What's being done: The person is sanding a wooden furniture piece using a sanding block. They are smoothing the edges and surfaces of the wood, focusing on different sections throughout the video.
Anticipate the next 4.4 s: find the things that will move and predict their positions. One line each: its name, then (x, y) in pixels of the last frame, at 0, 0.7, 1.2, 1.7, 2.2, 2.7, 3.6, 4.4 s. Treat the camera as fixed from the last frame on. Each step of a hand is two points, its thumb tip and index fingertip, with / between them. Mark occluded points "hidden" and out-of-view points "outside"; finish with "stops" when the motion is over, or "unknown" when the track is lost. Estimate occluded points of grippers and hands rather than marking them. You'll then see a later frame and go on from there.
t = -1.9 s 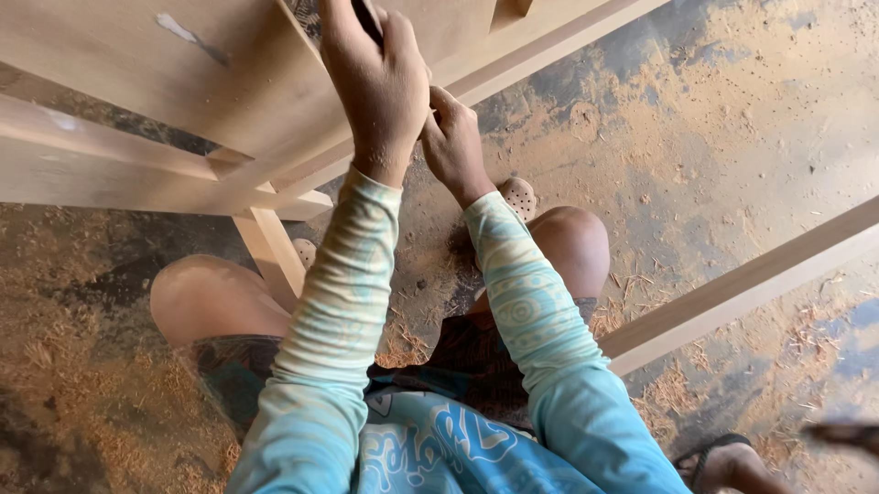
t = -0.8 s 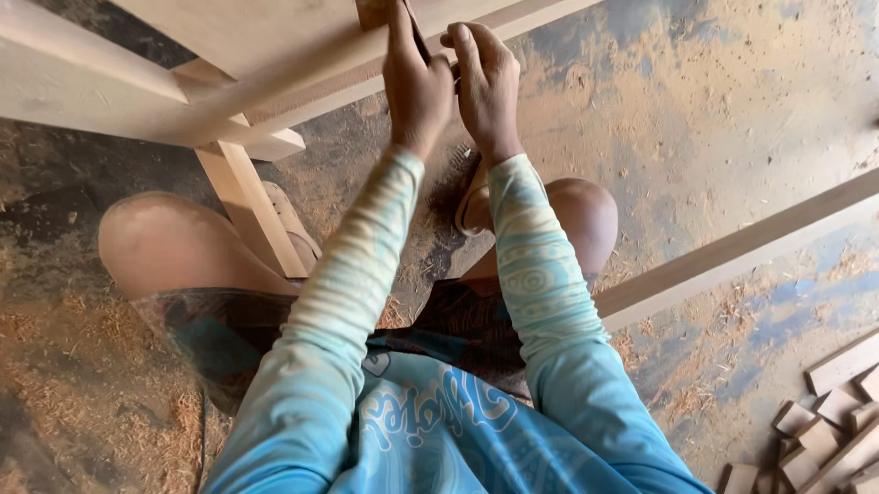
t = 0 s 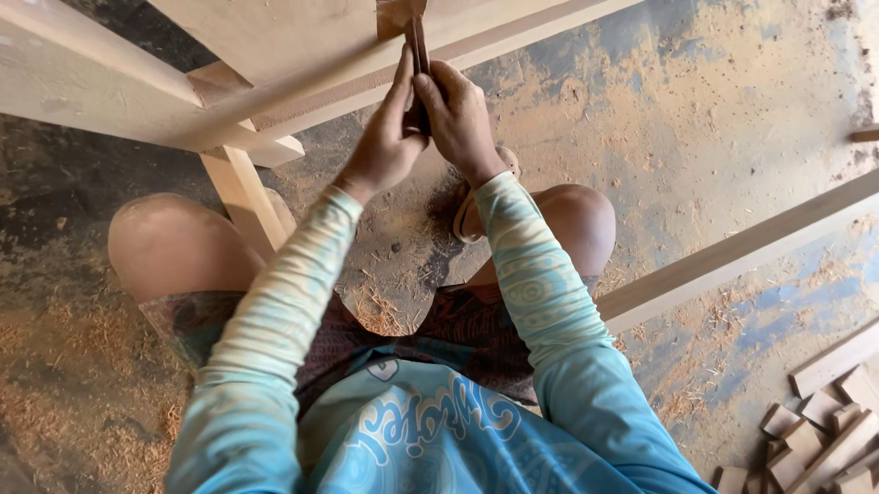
dark brown sanding block: (419, 75) (414, 24) (420, 31) (426, 37) (432, 44) (432, 34) (431, 14) (440, 31)
left hand: (425, 127)/(407, 48) (386, 106)/(372, 28) (385, 130)/(375, 57) (379, 121)/(368, 50) (377, 122)/(362, 55) (378, 119)/(364, 48) (427, 38)/outside (465, 35)/outside
right hand: (420, 82)/(420, 69) (424, 45)/(422, 7) outside outside (430, 17)/(458, 34) outside (433, 47)/outside (445, 41)/outside

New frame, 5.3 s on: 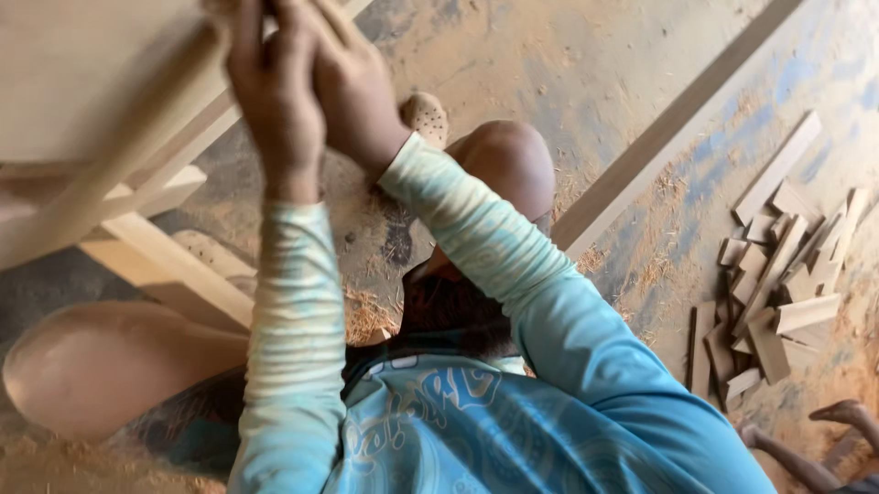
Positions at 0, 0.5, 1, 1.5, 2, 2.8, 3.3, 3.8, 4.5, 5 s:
dark brown sanding block: (268, 22) (275, 23) (289, 31) (303, 40) (317, 49) (312, 15) (290, 4) (326, 64) (325, 66) outside
left hand: (313, 26)/outside (320, 8)/outside unknown
right hand: (287, 74)/(282, 2) (364, 49)/(337, 9) (326, 36)/(304, 26) (366, 42)/(342, 30) (348, 33)/(332, 19) (352, 33)/(334, 18) (359, 37)/(339, 25) (362, 47)/(339, 27) (353, 23)/(335, 9) (352, 17)/(348, 9)

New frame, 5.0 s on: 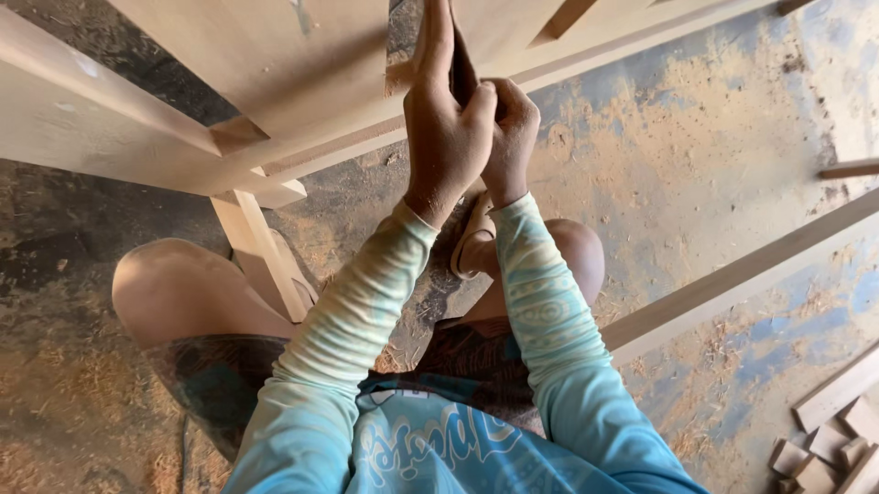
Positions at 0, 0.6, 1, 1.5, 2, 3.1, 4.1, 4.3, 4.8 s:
dark brown sanding block: (461, 69) (478, 84) (442, 102) (419, 122) (451, 112) (447, 108) (395, 70) (399, 70) (400, 76)
left hand: (457, 71)/outside (472, 62)/outside (446, 93)/(419, 26) (418, 154)/(417, 102) (408, 142)/(403, 87) (441, 179)/(410, 111) (404, 174)/(400, 118) (405, 160)/(398, 109) (398, 154)/(389, 113)
right hand: (472, 91)/(471, 86) (475, 93)/(474, 91) (474, 100)/(464, 91) (429, 118)/(425, 119) (458, 120)/(457, 111) (458, 122)/(464, 100) (407, 104)/(402, 69) (409, 99)/(407, 63) (405, 106)/(406, 69)

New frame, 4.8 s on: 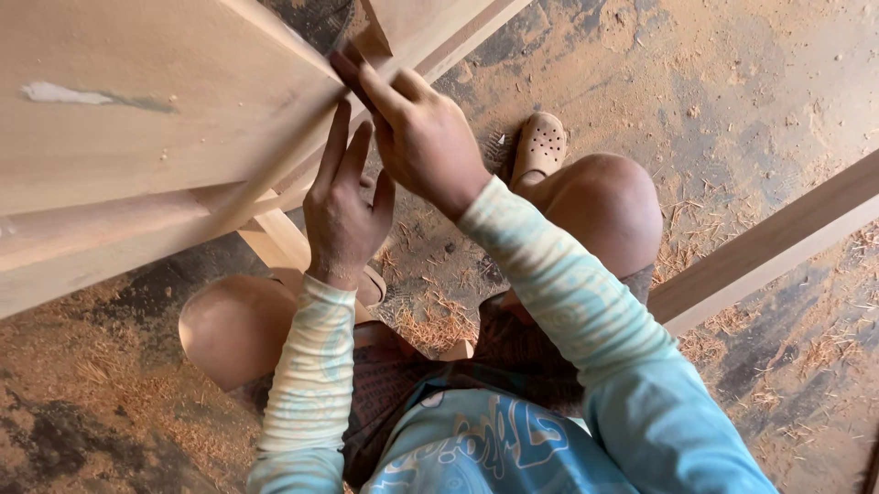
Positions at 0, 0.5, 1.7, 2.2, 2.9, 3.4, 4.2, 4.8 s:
dark brown sanding block: (354, 74) (352, 74) (407, 96) (375, 82) (354, 77) (328, 48) (351, 59) (346, 50)
left hand: (386, 165)/(361, 119) (383, 156)/(364, 118) (415, 156)/(398, 128) (389, 151)/(379, 129) (361, 145)/(362, 123) (356, 149)/(356, 126) (353, 148)/(353, 128) (351, 152)/(353, 133)
right hand: (373, 109)/(359, 62) (372, 118)/(359, 61) (426, 118)/(412, 67) (397, 111)/(378, 54) (368, 102)/(352, 38) (367, 98)/(349, 34) (376, 91)/(368, 46) (374, 93)/(366, 41)

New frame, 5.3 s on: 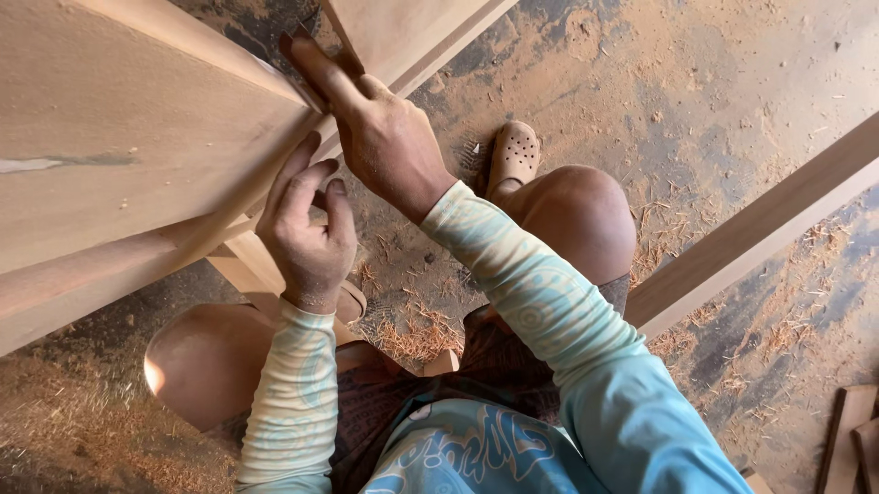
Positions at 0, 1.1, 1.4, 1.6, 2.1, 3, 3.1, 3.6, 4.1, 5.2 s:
dark brown sanding block: (308, 65) (328, 81) (329, 82) (314, 57) (329, 80) (314, 65) (326, 77) (313, 56) (327, 81) (317, 68)
right hand: (341, 108)/(318, 45) (350, 131)/(311, 72) (353, 131)/(318, 78) (355, 126)/(315, 69) (356, 122)/(311, 67) (347, 124)/(314, 59) (347, 126)/(312, 63) (342, 127)/(317, 65) (352, 123)/(324, 66) (354, 126)/(321, 80)

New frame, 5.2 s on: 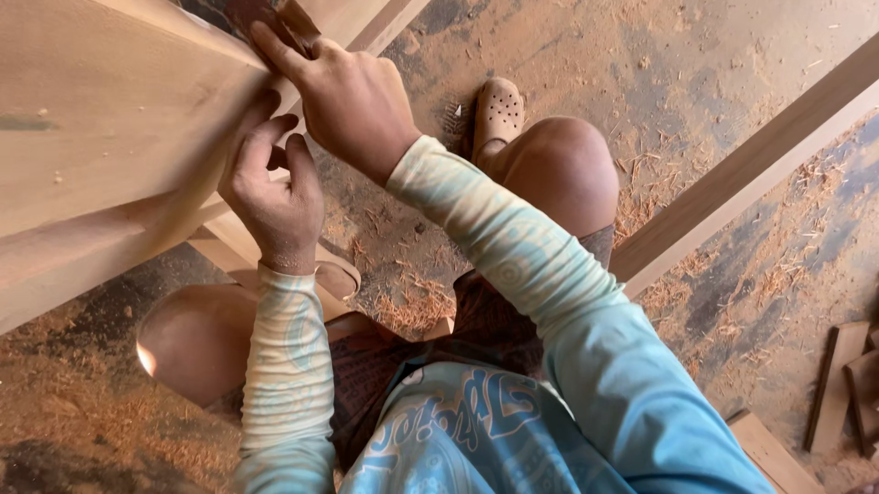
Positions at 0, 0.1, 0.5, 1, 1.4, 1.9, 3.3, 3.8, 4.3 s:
dark brown sanding block: (265, 25) (281, 39) (277, 49) (275, 30) (278, 47) (290, 44) (297, 94) (299, 72) (285, 86)
left hand: (289, 138)/(291, 120) (289, 135)/(291, 115) (290, 130)/(291, 113) (295, 130)/(286, 109) (302, 131)/(289, 122) (301, 147)/(288, 131) (295, 154)/(279, 135) (289, 149)/(267, 136) (281, 157)/(256, 132)
right hand: (314, 88)/(270, 38) (316, 86)/(272, 33) (312, 91)/(266, 31) (315, 91)/(267, 29) (320, 92)/(267, 32) (327, 73)/(264, 27) (279, 106)/(265, 92) (289, 70)/(279, 53) (285, 96)/(283, 91)

